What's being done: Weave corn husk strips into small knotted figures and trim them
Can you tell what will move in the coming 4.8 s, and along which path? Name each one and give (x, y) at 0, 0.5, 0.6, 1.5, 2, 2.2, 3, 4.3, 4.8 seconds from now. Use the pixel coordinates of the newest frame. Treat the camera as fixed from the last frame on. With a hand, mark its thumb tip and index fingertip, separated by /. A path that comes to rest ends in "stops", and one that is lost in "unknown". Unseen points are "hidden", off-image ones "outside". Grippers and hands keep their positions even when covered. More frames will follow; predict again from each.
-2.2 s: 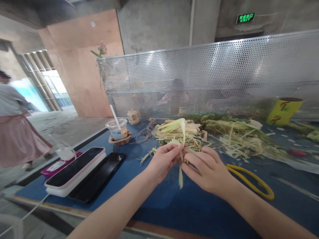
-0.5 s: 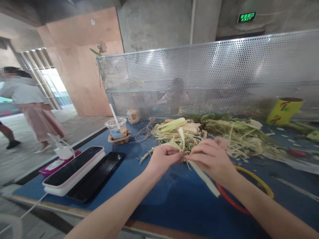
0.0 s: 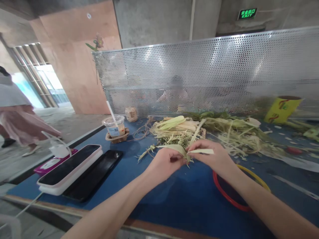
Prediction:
woven corn husk knot with loose strips: (187, 156) (187, 154) (187, 154) (187, 155) (191, 157) (191, 157) (192, 163) (185, 159) (185, 159)
left hand: (188, 161)/(188, 169) (187, 158)/(185, 166) (186, 157)/(185, 164) (192, 164)/(190, 170) (192, 167)/(192, 170) (195, 164)/(193, 169) (195, 162)/(192, 172) (192, 153)/(188, 162) (190, 152)/(188, 160)
right hand: (189, 152)/(190, 153) (190, 150)/(192, 150) (190, 150)/(192, 150) (189, 156)/(216, 121) (193, 154)/(219, 117) (193, 154)/(211, 120) (202, 147)/(186, 138) (202, 158)/(182, 157) (201, 155)/(185, 155)

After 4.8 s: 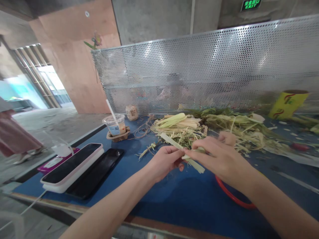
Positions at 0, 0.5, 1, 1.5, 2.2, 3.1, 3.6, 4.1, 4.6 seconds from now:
woven corn husk knot with loose strips: (186, 157) (186, 155) (187, 156) (182, 155) (184, 155) (183, 149) (185, 148) (185, 146) (189, 147)
left hand: (191, 150)/(188, 158) (189, 148)/(192, 155) (188, 149)/(186, 159) (186, 145)/(179, 159) (186, 149)/(180, 160) (182, 139)/(180, 148) (190, 151)/(186, 142) (189, 147)/(188, 141) (190, 157)/(190, 139)
right hand: (201, 152)/(186, 153) (195, 157)/(192, 161) (194, 159)/(192, 163) (193, 157)/(185, 158) (191, 159)/(186, 162) (191, 165)/(182, 163) (192, 163)/(184, 162) (193, 149)/(192, 148) (189, 154)/(182, 151)

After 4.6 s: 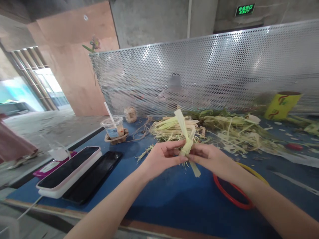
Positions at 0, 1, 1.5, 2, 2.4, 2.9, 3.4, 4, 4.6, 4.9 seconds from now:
woven corn husk knot with loose strips: (186, 149) (195, 147) (195, 147) (191, 149) (186, 149) (185, 152) (188, 154) (192, 151) (184, 156) (187, 155)
left hand: (188, 159)/(188, 141) (190, 162)/(184, 143) (191, 163)/(186, 149) (193, 165)/(191, 152) (190, 158)/(192, 150) (187, 157)/(188, 153) (191, 162)/(184, 143) (183, 155)/(186, 152) (181, 145)/(181, 151) (185, 153)/(183, 147)
right hand: (187, 156)/(181, 153) (186, 152)/(188, 150) (188, 150)/(189, 150) (187, 159)/(183, 152) (189, 156)/(186, 147) (189, 154)/(186, 148) (187, 162)/(182, 152) (185, 157)/(183, 153) (181, 157)/(187, 168) (183, 159)/(183, 161)

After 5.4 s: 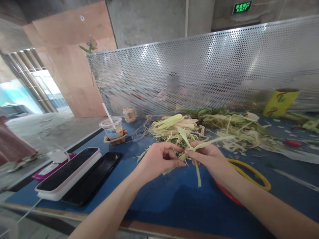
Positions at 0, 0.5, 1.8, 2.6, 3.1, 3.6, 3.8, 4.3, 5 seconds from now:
woven corn husk knot with loose strips: (188, 152) (183, 152) (186, 154) (186, 155) (187, 153) (185, 153) (181, 149) (180, 149) (186, 157)
left hand: (187, 165)/(184, 154) (188, 162)/(188, 148) (190, 156)/(190, 158) (190, 164)/(184, 143) (187, 162)/(189, 141) (186, 155)/(188, 153) (182, 148)/(184, 157) (186, 152)/(184, 150) (190, 156)/(195, 165)
right hand: (184, 151)/(188, 151) (187, 149)/(181, 152) (193, 145)/(191, 147) (186, 154)/(186, 154) (187, 152)/(184, 146) (188, 157)/(185, 136) (189, 154)/(186, 138) (188, 154)/(187, 140) (194, 148)/(186, 147)

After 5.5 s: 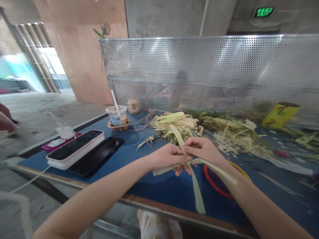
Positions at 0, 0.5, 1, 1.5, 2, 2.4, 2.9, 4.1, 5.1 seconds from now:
woven corn husk knot with loose strips: (189, 162) (185, 151) (182, 150) (187, 160) (188, 162) (179, 140) (176, 139) (180, 144) (174, 141)
left hand: (194, 158)/(196, 167) (188, 144)/(192, 158) (187, 149)/(188, 154) (190, 151)/(196, 167) (193, 161)/(196, 169) (180, 134)/(186, 142) (180, 135)/(183, 137) (183, 140)/(187, 147) (178, 135)/(182, 136)
right hand: (183, 148)/(183, 148) (189, 140)/(187, 139) (191, 143)/(190, 149) (187, 143)/(181, 147) (182, 146)/(185, 148) (205, 133)/(199, 142) (171, 155)/(176, 161) (190, 141)/(186, 140) (185, 151)/(175, 149)

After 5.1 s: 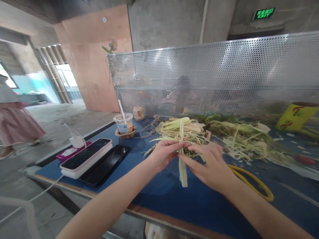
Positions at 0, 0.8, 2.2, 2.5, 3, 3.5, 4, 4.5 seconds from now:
woven corn husk knot with loose strips: (181, 148) (188, 147) (190, 155) (191, 154) (192, 157) (189, 159) (198, 170) (196, 169)
left hand: (186, 143)/(189, 143) (188, 150)/(187, 143) (194, 160)/(196, 161) (194, 157)/(198, 163) (196, 158)/(197, 165) (199, 166)/(198, 173) (201, 167)/(203, 181) (203, 168)/(203, 182)
right hand: (193, 159)/(183, 157) (197, 146)/(196, 149) (193, 152)/(196, 154) (192, 152)/(206, 155) (199, 151)/(195, 151) (192, 157)/(193, 160) (196, 151)/(191, 148) (204, 156)/(190, 158)

